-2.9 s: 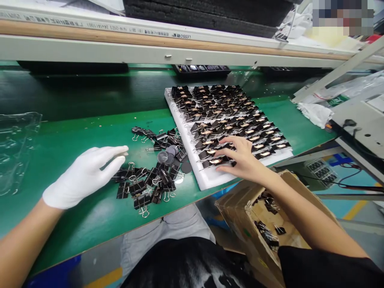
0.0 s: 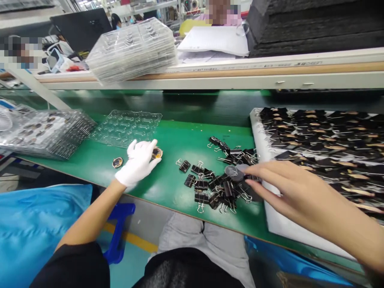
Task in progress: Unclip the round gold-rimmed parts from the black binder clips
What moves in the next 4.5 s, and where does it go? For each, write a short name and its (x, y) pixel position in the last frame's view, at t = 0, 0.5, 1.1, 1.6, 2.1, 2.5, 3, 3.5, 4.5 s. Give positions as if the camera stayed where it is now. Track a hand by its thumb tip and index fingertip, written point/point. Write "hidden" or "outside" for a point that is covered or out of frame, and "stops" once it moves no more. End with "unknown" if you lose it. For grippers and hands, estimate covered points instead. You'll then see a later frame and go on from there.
round gold-rimmed part: (157, 153) (205, 147) (219, 138) (220, 139) (220, 147) (226, 144) (235, 143) (234, 143) (247, 137)
round grey disc: hidden hidden (227, 147) (227, 143) (224, 146) (226, 145) (235, 143) (234, 144) (247, 138)
black binder clip: hidden hidden hidden hidden hidden hidden hidden (199, 159) (224, 139)
left hand: (159, 158)/(157, 142) (205, 151)/(211, 139) (220, 146)/(226, 114) (217, 139)/(228, 125) (221, 135)/(223, 129) (229, 144)/(227, 131) (205, 161)/(191, 159) (206, 155)/(191, 153) (221, 143)/(200, 147)
right hand: (253, 182)/(242, 175) (230, 163)/(238, 168) (226, 142)/(231, 145) (228, 138)/(233, 142) (224, 140)/(229, 144) (228, 140)/(226, 139) (236, 139)/(232, 144) (235, 140)/(230, 145) (247, 134)/(243, 137)

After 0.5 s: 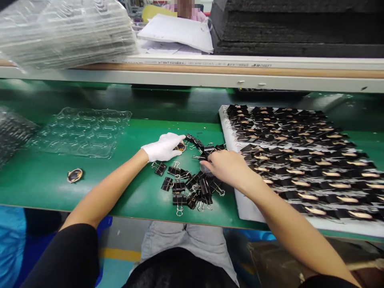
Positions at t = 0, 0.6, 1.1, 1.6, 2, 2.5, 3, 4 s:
round gold-rimmed part: (180, 146) (192, 139) (192, 139) (194, 147) (199, 144) (206, 143) (206, 144) (217, 137)
round grey disc: hidden (200, 147) (199, 143) (196, 146) (199, 145) (206, 144) (206, 145) (217, 137)
black binder clip: hidden hidden hidden hidden hidden hidden (174, 161) (196, 139)
left hand: (181, 151)/(186, 137) (193, 147)/(197, 114) (190, 139)/(199, 125) (194, 135)/(195, 128) (201, 144)/(199, 130) (180, 162)/(167, 162) (181, 156)/(165, 155) (194, 144)/(174, 150)
right hand: (205, 161)/(212, 165) (199, 142)/(204, 144) (200, 138)/(205, 142) (196, 141)/(202, 143) (199, 141)/(198, 139) (207, 140)/(204, 144) (206, 141)/(202, 145) (216, 135)/(213, 137)

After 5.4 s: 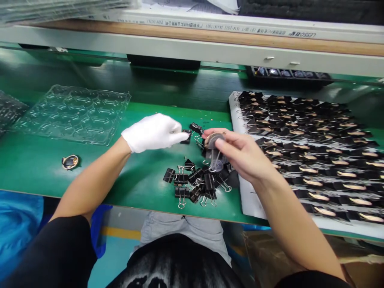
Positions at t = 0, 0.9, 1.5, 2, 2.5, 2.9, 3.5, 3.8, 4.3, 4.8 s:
round gold-rimmed part: (215, 142) (213, 149) (228, 151) (223, 157) (226, 152) (227, 150) (231, 154) (231, 154) (289, 201) (292, 204)
round grey disc: (215, 142) (213, 150) (228, 154) (223, 160) hidden hidden hidden (231, 155) hidden hidden
black binder clip: (214, 154) (211, 162) (240, 153) (236, 158) hidden hidden hidden (246, 157) (310, 212) (307, 207)
black binder clip: (185, 137) (205, 140) (207, 149) (211, 159) (213, 151) (217, 150) (219, 154) (218, 152) (272, 197) (281, 200)
left hand: (186, 139)/(169, 145) (202, 148)/(177, 146) (201, 155)/(175, 150) (207, 168)/(181, 160) (213, 139)/(196, 167) (220, 143)/(201, 167) (225, 146)/(208, 170) (221, 151)/(204, 166) (273, 204)/(255, 195) (287, 210)/(265, 194)
right hand: (216, 139)/(209, 139) (212, 151)/(204, 151) (219, 160)/(224, 154) (218, 167)/(216, 163) (224, 151)/(217, 150) (228, 157)/(218, 152) (232, 163)/(223, 157) (251, 174)/(255, 132) (317, 224)/(307, 198) (308, 210)/(302, 200)

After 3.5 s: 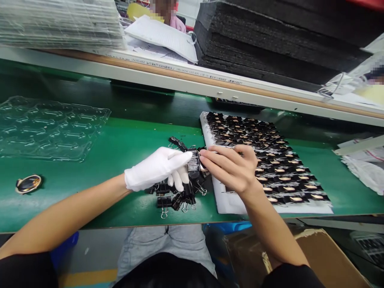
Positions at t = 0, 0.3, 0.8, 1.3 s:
round gold-rimmed part: (202, 161) (202, 160) (246, 194) (252, 198)
black binder clip: hidden (213, 162) (259, 199) (260, 199)
black binder clip: (194, 162) (193, 160) (235, 192) (244, 197)
left hand: (196, 154)/(186, 175) (194, 159)/(183, 173) (236, 198)/(224, 194) (248, 204)/(232, 193)
right hand: (204, 169)/(197, 164) (217, 175)/(216, 144) (264, 208)/(256, 190) (262, 202)/(257, 195)

